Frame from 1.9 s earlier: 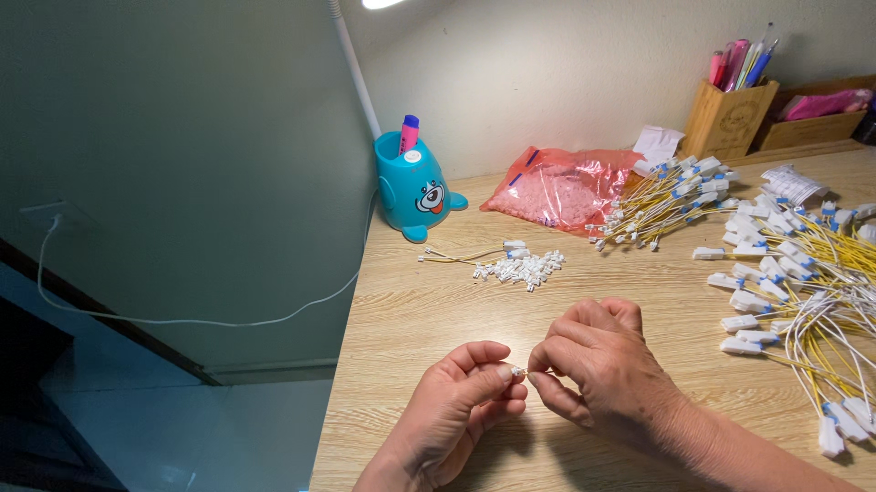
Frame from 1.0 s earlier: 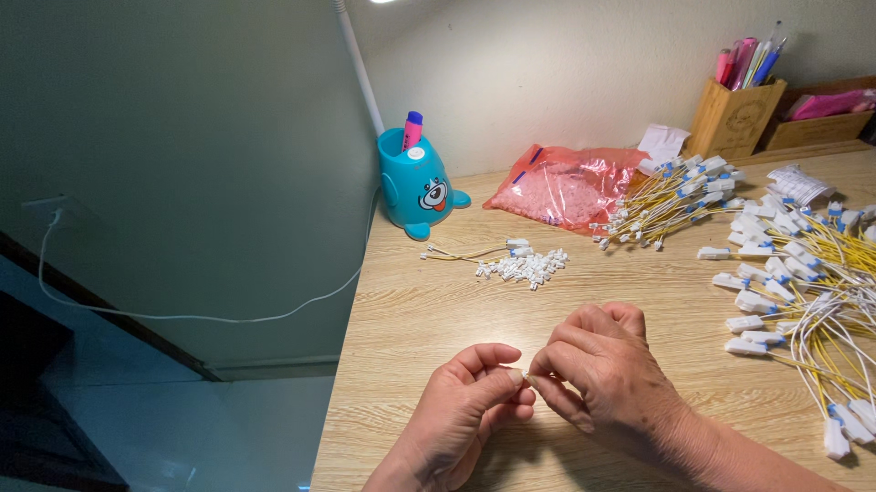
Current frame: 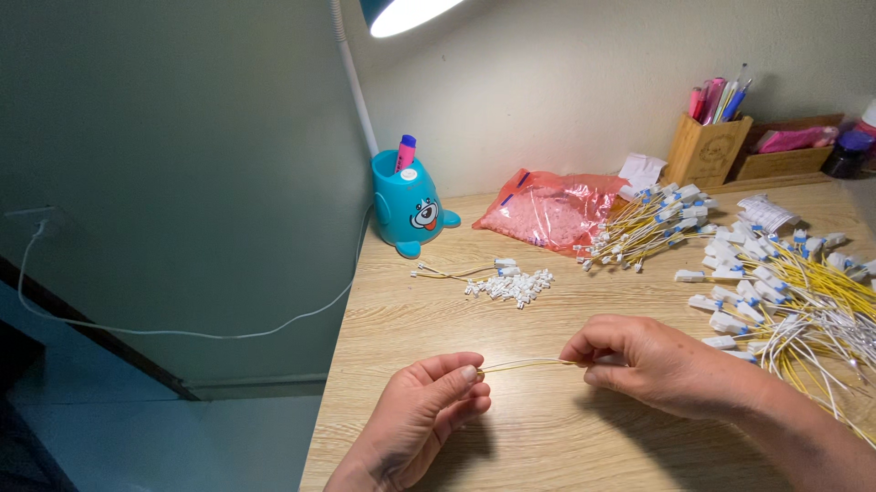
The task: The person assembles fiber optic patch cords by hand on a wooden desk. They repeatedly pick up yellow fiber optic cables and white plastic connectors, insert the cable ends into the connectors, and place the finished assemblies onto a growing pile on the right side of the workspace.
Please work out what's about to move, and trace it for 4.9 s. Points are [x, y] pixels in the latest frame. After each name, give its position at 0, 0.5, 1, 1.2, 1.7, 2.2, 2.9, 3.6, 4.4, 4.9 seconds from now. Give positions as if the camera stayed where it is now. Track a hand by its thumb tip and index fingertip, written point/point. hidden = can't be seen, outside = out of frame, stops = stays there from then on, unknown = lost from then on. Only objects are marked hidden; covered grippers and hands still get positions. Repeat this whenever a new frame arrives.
yellow and white cable with white-blue plug: hidden hidden hidden hidden hidden hidden hidden hidden [797, 227] [538, 428]
left hand: [476, 369]/[482, 362] [466, 368]/[468, 359] [462, 365]/[463, 358] [456, 364]/[458, 355] [460, 367]/[461, 360] [460, 361]/[455, 350] [468, 361]/[470, 347] [462, 367]/[459, 343] [496, 379]/[498, 356] [550, 408]/[556, 385]
right hand: [593, 379]/[570, 370] [586, 355]/[569, 330] [580, 352]/[590, 340] [588, 339]/[585, 335] [585, 342]/[579, 335] [584, 349]/[586, 343] [584, 357]/[582, 345] [741, 305]/[736, 310] [817, 217]/[798, 209] [534, 394]/[547, 395]

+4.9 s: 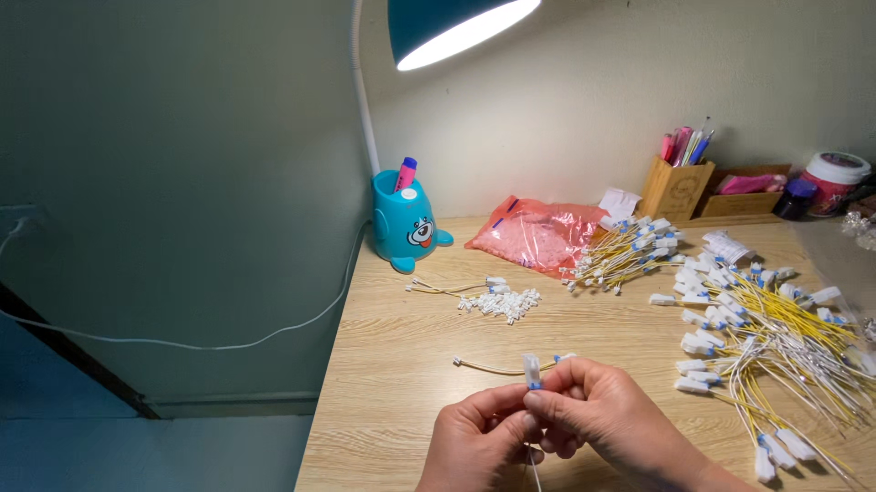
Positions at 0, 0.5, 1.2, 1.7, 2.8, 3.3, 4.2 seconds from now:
yellow and white cable with white-blue plug: [532, 430] [537, 444] [542, 426] [503, 424] [515, 411] [508, 415] [506, 419]
left hand: [544, 411]/[549, 391] [547, 425]/[541, 432] [489, 424]/[492, 438] [497, 419]/[495, 428] [513, 322]/[505, 328] [474, 388]/[476, 390] [482, 401]/[487, 397]
right hand: [529, 398]/[540, 400] [552, 395]/[546, 399] [588, 397]/[598, 410] [499, 420]/[506, 420] [512, 398]/[509, 398] [511, 399]/[508, 407] [508, 408]/[511, 413]

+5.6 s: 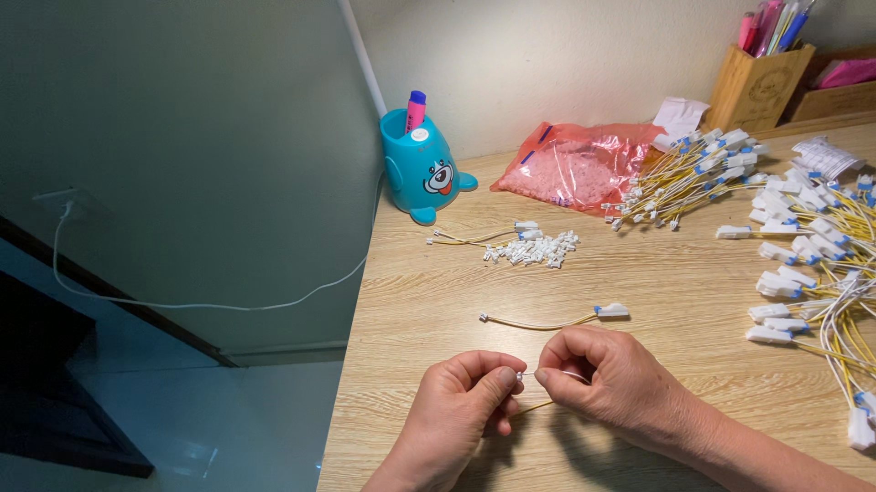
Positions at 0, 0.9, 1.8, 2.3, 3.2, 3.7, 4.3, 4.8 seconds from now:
yellow and white cable with white-blue plug: [564, 383] [559, 394] [564, 368] [563, 367] [595, 398] [563, 376] [531, 377] [544, 357]
right hand: [546, 379]/[551, 385] [542, 368]/[543, 380] [549, 440]/[562, 437] [547, 436]/[562, 434] [612, 411]/[616, 407] [586, 379]/[609, 379] [532, 382]/[542, 379] [552, 360]/[563, 367]

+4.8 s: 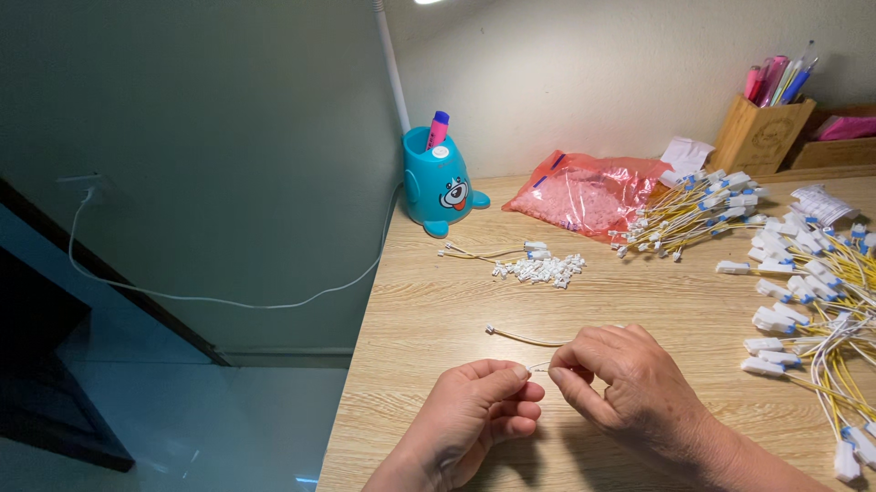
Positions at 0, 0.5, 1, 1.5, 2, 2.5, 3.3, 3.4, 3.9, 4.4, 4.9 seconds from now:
yellow and white cable with white-blue plug: [547, 369] [546, 371] [548, 375] [551, 381] [551, 389] [555, 394] [568, 383] [584, 369] [557, 360] [559, 353] [566, 347]
small white plastic connector: [527, 370] [529, 375] [532, 377] [535, 382] [537, 389] [542, 395] [537, 387] [525, 381] [496, 362] stops
left hand: [525, 371]/[528, 379] [529, 376]/[530, 384] [531, 381]/[531, 385] [534, 386]/[536, 392] [538, 393]/[536, 400] [541, 397]/[540, 403] [535, 389]/[536, 397] [523, 382]/[524, 390] [496, 365]/[492, 369] [487, 357]/[484, 351] [487, 359]/[475, 345]
right hand: [555, 372]/[565, 379] [556, 372]/[563, 380] [557, 373]/[561, 383] [557, 377]/[562, 390] [555, 382]/[567, 396] [554, 380]/[573, 399] [547, 397]/[557, 386] [566, 399]/[558, 341] [607, 356]/[591, 355] [622, 350]/[597, 341] [629, 350]/[616, 286]

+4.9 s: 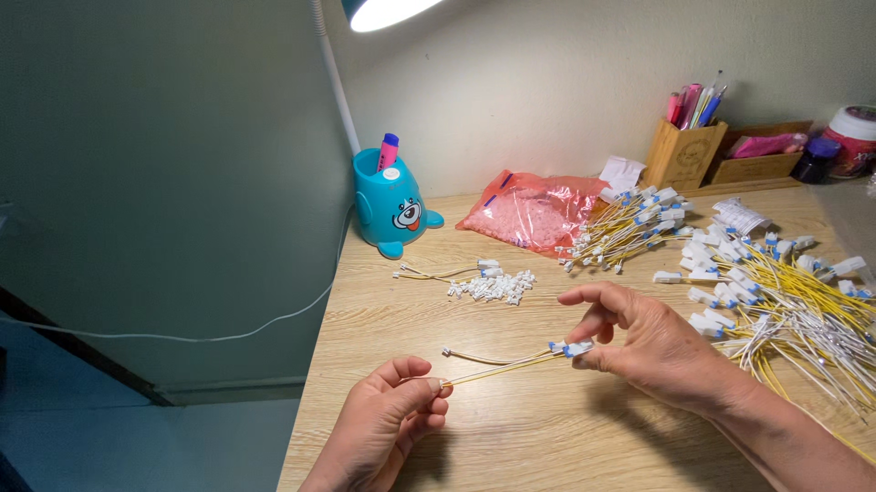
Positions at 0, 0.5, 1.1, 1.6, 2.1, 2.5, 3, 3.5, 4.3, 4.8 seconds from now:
small white plastic connector: [445, 383] [448, 379] [453, 365] stops
yellow and white cable with white-blue plug: hidden hidden hidden [744, 257] [875, 208] [548, 403] [527, 429] [522, 430] [519, 417] [522, 402]
left hand: [440, 384]/[428, 370] [449, 378]/[443, 368] [442, 383]/[443, 373] [452, 393]/[455, 376] unknown
right hand: [577, 363]/[561, 301] [569, 383]/[560, 369] [689, 313]/[687, 307] [747, 266]/[746, 262] outside [616, 360]/[597, 354] [561, 411]/[563, 397] [558, 403]/[564, 399] [586, 401]/[591, 407] [602, 400]/[596, 391]

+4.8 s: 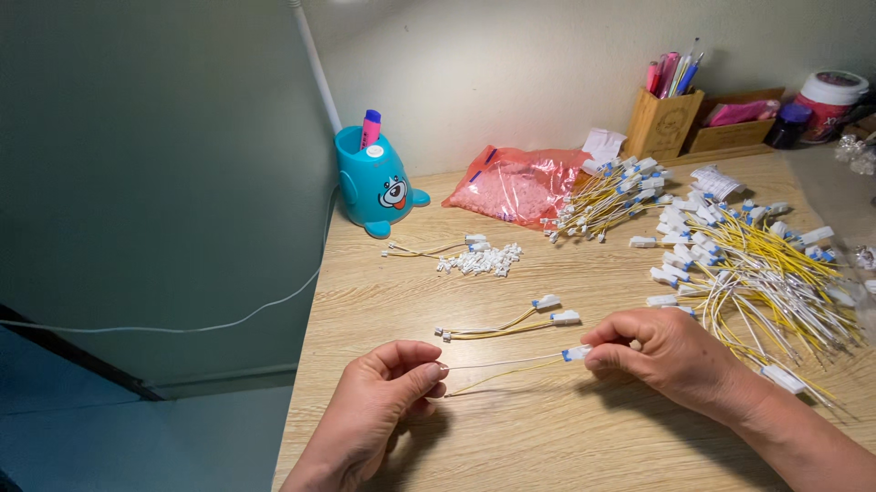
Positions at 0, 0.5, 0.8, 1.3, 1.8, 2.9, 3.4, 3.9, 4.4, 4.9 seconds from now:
yellow and white cable with white-blue plug: [515, 366] [517, 371] [518, 367] [489, 373] [476, 377] [464, 382] [467, 382] [473, 374] [485, 374] [484, 374]
small white plastic connector: hidden hidden hidden hidden hidden hidden [441, 362] [452, 379] stops
left hand: [443, 370]/[439, 357] [448, 370]/[439, 354] [452, 371]/[442, 354] [456, 370]/[441, 352] [454, 369]/[443, 354] [448, 270]/[448, 274] [443, 365]/[433, 357] [455, 382]/[451, 375] stops
right hand: [591, 360]/[584, 353] [588, 368]/[588, 356] [578, 383]/[578, 355] [472, 378]/[477, 374] [476, 379]/[480, 382] [469, 397]/[476, 400] [475, 383]/[476, 390] [477, 380]/[482, 385] [479, 382]/[483, 386] [487, 386]/[490, 392]

